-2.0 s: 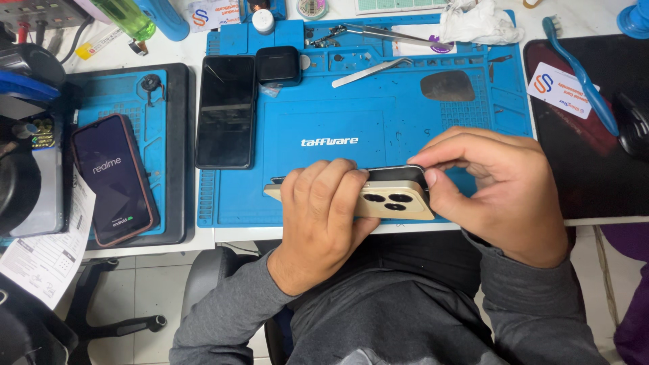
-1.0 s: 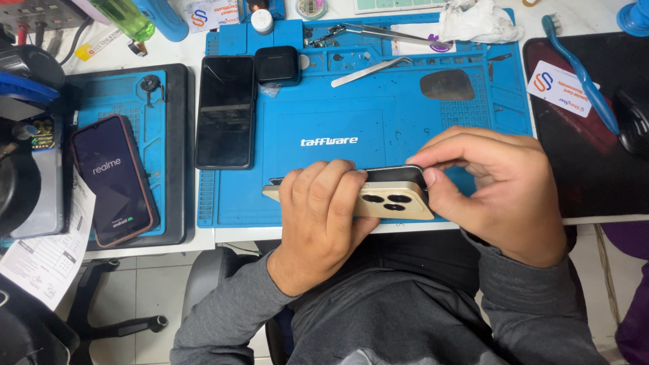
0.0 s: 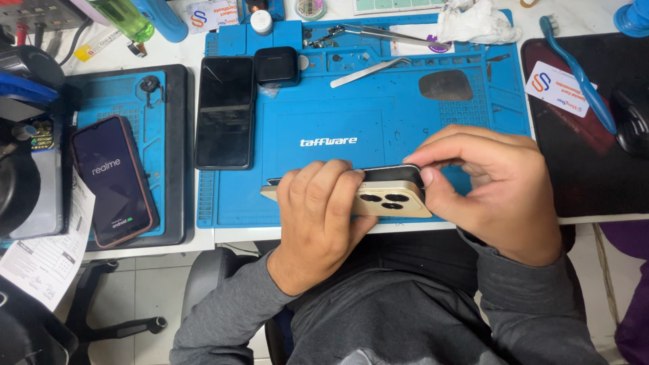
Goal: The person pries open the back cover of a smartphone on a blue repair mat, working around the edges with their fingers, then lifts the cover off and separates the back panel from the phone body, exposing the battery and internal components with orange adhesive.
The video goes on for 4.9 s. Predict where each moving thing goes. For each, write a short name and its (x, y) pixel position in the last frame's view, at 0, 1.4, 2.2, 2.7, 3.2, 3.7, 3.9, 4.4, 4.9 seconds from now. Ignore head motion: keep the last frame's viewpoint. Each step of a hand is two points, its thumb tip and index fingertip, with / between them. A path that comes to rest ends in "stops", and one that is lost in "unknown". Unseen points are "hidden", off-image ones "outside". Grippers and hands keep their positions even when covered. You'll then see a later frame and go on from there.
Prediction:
gold smartphone with loosened back cover: (348, 193) (351, 194) (360, 202) (353, 197) (349, 195) (350, 196) (351, 195) (345, 192) (345, 192)
left hand: (374, 214)/(358, 169) (375, 218)/(355, 166) (381, 235)/(357, 167) (375, 217)/(355, 168) (372, 217)/(355, 169) (374, 217)/(355, 169) (375, 216)/(356, 169) (374, 211)/(357, 168) (366, 202)/(361, 169)
right hand: (425, 173)/(415, 160) (411, 153)/(423, 151) (448, 150)/(453, 174) (424, 157)/(414, 152) (421, 167)/(413, 154) (425, 174)/(412, 158) (423, 163)/(415, 156) (422, 170)/(414, 156) (425, 169)/(420, 158)

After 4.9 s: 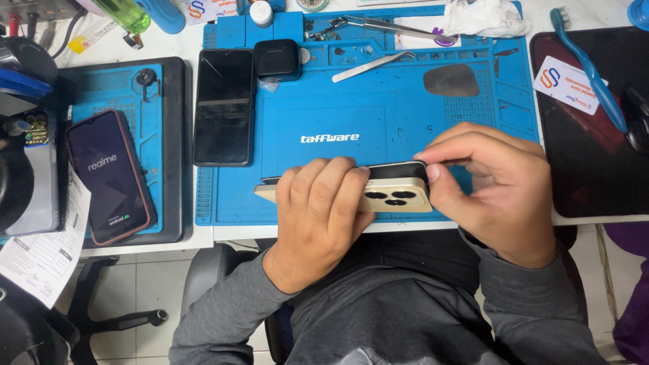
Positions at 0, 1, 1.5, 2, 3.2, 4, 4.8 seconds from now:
left hand: (367, 200)/(363, 166) (371, 201)/(361, 164) (375, 207)/(359, 163) (378, 209)/(362, 162) (374, 206)/(364, 163) (374, 206)/(364, 163) (379, 216)/(362, 162)
right hand: (430, 167)/(425, 155) (428, 167)/(422, 152) (430, 165)/(420, 149) (432, 155)/(422, 149) (431, 160)/(422, 151) (431, 150)/(438, 153) (430, 163)/(427, 149)

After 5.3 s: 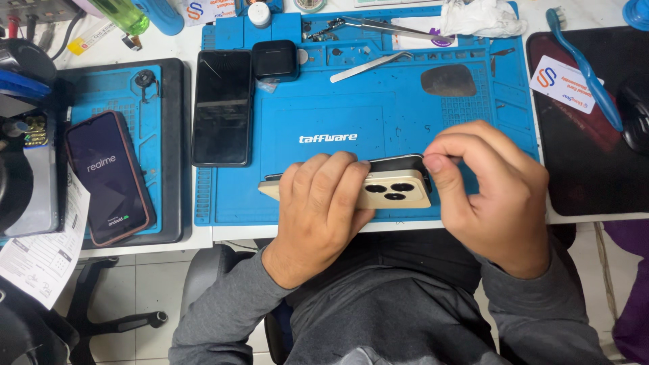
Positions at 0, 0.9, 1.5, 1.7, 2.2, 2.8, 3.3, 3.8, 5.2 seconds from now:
gold smartphone with loosened back cover: (348, 186) (354, 191) (351, 189) (351, 189) (353, 190) (356, 194) (349, 187) (349, 187) (364, 205)
left hand: (372, 208)/(365, 161) (378, 215)/(366, 165) (377, 213)/(368, 164) (378, 212)/(368, 163) (378, 217)/(368, 165) (380, 217)/(366, 164) (372, 211)/(372, 162) (370, 208)/(371, 161) (383, 239)/(367, 170)
right hand: (430, 150)/(437, 152) (454, 155)/(446, 165) (433, 165)/(424, 151) (432, 169)/(423, 151) (435, 167)/(425, 153) (434, 176)/(426, 153) (431, 162)/(437, 155) (432, 165)/(439, 159) (480, 201)/(476, 197)

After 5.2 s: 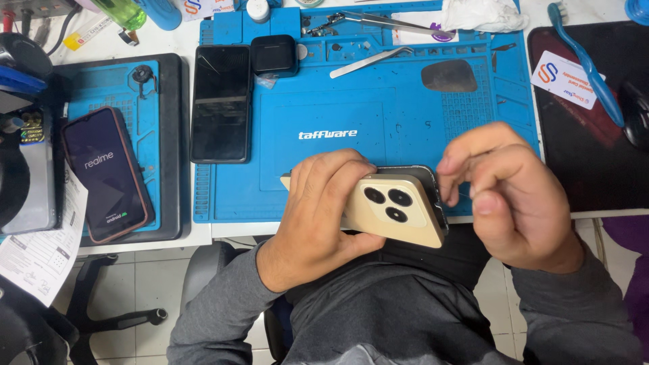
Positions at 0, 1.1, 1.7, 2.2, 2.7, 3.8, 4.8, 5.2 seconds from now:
gold smartphone with loosened back cover: (364, 201) (347, 189) (350, 189) (361, 196) (364, 199) (353, 196) stops
left hand: (383, 235)/(367, 166) (374, 204)/(367, 162) (374, 213)/(364, 162) (381, 229)/(362, 163) (380, 233)/(362, 164) (376, 217)/(378, 176) (372, 214)/(379, 172) (371, 207)/(378, 168)
right hand: (480, 196)/(476, 192) (435, 166)/(444, 159) (437, 172)/(446, 164) (466, 191)/(469, 189) (537, 172)/(525, 174) (448, 180)/(440, 167) (445, 175)/(438, 163) (446, 177)/(436, 161)

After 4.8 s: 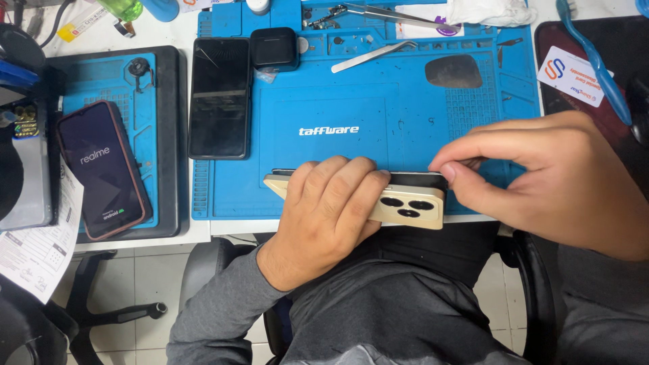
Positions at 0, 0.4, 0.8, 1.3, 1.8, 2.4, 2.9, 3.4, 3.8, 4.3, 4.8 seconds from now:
gold smartphone with loosened back cover: (356, 196) (355, 191) (355, 192) (358, 196) (352, 193) (355, 194) (357, 196) (353, 193) (353, 194) (358, 201) (332, 191)
left hand: (375, 213)/(382, 171) (374, 206)/(382, 166) (376, 208)/(382, 168) (379, 220)/(379, 169) (373, 213)/(379, 169) (377, 214)/(379, 167) (379, 216)/(380, 168) (374, 211)/(380, 165) (372, 211)/(379, 166) (383, 223)/(379, 174) (355, 228)/(312, 156)
right hand: (450, 174)/(444, 162) (451, 176)/(442, 160) (451, 172)/(442, 160) (454, 173)/(447, 158) (446, 179)/(441, 162) (454, 173)/(439, 163) (452, 173)/(449, 159) (446, 181)/(451, 165) (441, 177)/(459, 173) (472, 165)/(475, 169) (489, 157)/(505, 116)

